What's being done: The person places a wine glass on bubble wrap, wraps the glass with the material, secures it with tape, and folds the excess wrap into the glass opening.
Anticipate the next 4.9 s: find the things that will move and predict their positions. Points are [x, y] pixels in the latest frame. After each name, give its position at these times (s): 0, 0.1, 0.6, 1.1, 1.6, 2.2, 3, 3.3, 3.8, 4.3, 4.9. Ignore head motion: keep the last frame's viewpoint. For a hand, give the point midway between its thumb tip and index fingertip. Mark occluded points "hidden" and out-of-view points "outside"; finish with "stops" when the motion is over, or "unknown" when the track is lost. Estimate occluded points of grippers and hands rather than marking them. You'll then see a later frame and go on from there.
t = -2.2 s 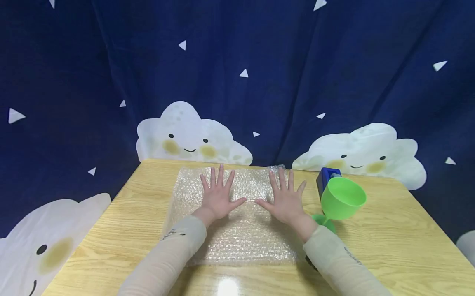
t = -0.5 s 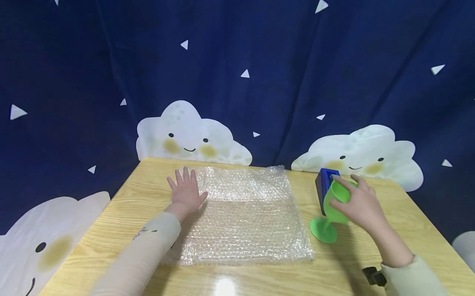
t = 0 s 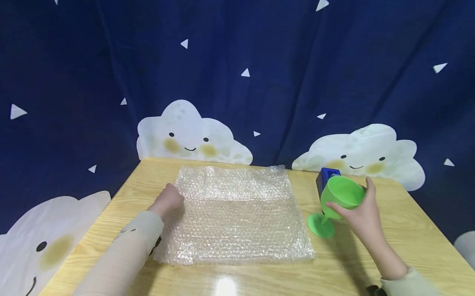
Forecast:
green plastic wine glass: [338, 205] [337, 204] [341, 200] [320, 195] [255, 207] [217, 207] [209, 213] [208, 213] [212, 212] [216, 212] [221, 211]
clear bubble wrap sheet: [236, 215] [236, 215] [236, 215] [234, 215] [235, 213] [242, 213] [248, 210] [249, 210] [254, 210] stops
left hand: [176, 192] [176, 194] [175, 197] [177, 196] [181, 193] [185, 191] [190, 193] [192, 193] [197, 189] [205, 196] [213, 197]
right hand: [352, 189] [353, 190] [348, 193] [333, 179] [263, 187] [223, 190] [215, 198] [215, 198] [220, 199] [225, 199] [231, 198]

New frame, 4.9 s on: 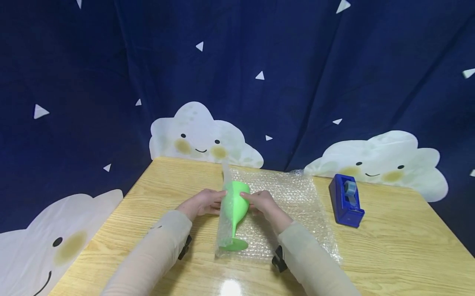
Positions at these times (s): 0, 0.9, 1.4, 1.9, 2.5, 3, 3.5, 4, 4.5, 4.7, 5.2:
green plastic wine glass: [237, 210] [241, 210] [244, 211] [246, 212] [247, 212] [250, 212] [254, 213] stops
left hand: [229, 195] [237, 194] [243, 195] [245, 195] [245, 192] [248, 196] [254, 196] [257, 196] [257, 195] [258, 195] [251, 193]
right hand: [246, 198] [253, 198] [255, 198] [255, 200] [256, 199] [261, 198] [265, 200] [267, 201] [272, 195] [272, 200] [276, 198]

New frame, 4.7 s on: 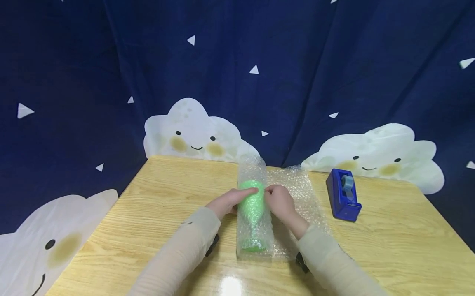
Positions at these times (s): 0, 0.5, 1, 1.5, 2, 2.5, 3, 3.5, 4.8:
left hand: [254, 192] [248, 190] [251, 191] [253, 191] [250, 188] [249, 184] [257, 191] stops

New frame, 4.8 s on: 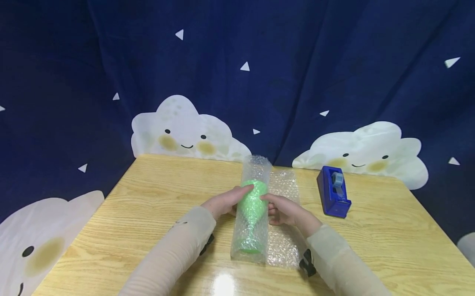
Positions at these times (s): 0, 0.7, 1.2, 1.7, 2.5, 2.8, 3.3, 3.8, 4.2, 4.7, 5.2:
left hand: [250, 188] [255, 192] [256, 194] [256, 193] [257, 195] [258, 194] [253, 192] [254, 192] [256, 191] [259, 193] [263, 193]

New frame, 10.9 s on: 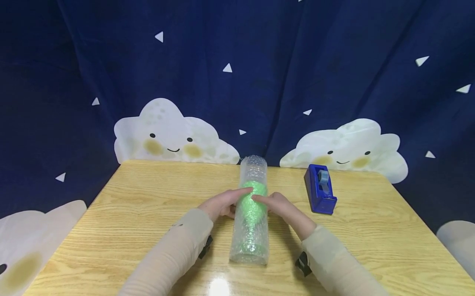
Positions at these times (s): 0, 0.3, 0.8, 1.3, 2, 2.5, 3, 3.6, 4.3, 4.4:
right hand: [260, 202] [263, 200] [268, 201] [267, 202] [271, 198] stops

